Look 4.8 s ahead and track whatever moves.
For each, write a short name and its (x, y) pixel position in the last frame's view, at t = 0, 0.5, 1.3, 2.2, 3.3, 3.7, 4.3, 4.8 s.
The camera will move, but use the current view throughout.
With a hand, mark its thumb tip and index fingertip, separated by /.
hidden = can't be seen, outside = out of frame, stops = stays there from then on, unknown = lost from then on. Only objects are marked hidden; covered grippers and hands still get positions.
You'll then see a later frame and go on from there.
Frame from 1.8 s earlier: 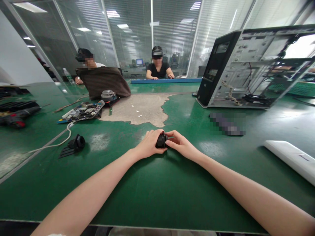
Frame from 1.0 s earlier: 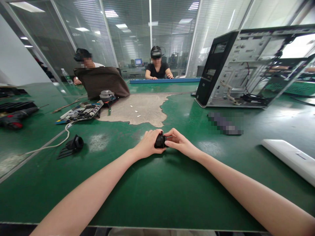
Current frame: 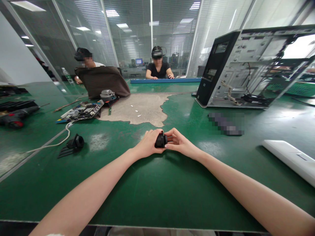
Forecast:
black plastic housing part: (160, 140) (160, 140) (160, 140) (163, 139) (155, 153) (164, 141) stops
left hand: (165, 149)/(164, 134) (165, 149)/(164, 134) (164, 149)/(164, 134) (168, 148)/(166, 135) (158, 157)/(161, 147) (170, 149)/(171, 130) (170, 151)/(170, 134) (169, 149)/(168, 133)
right hand: (166, 146)/(167, 138) (166, 145)/(165, 137) (165, 144)/(166, 138) (174, 135)/(173, 131) (158, 149)/(161, 147) (168, 140)/(170, 137) stops

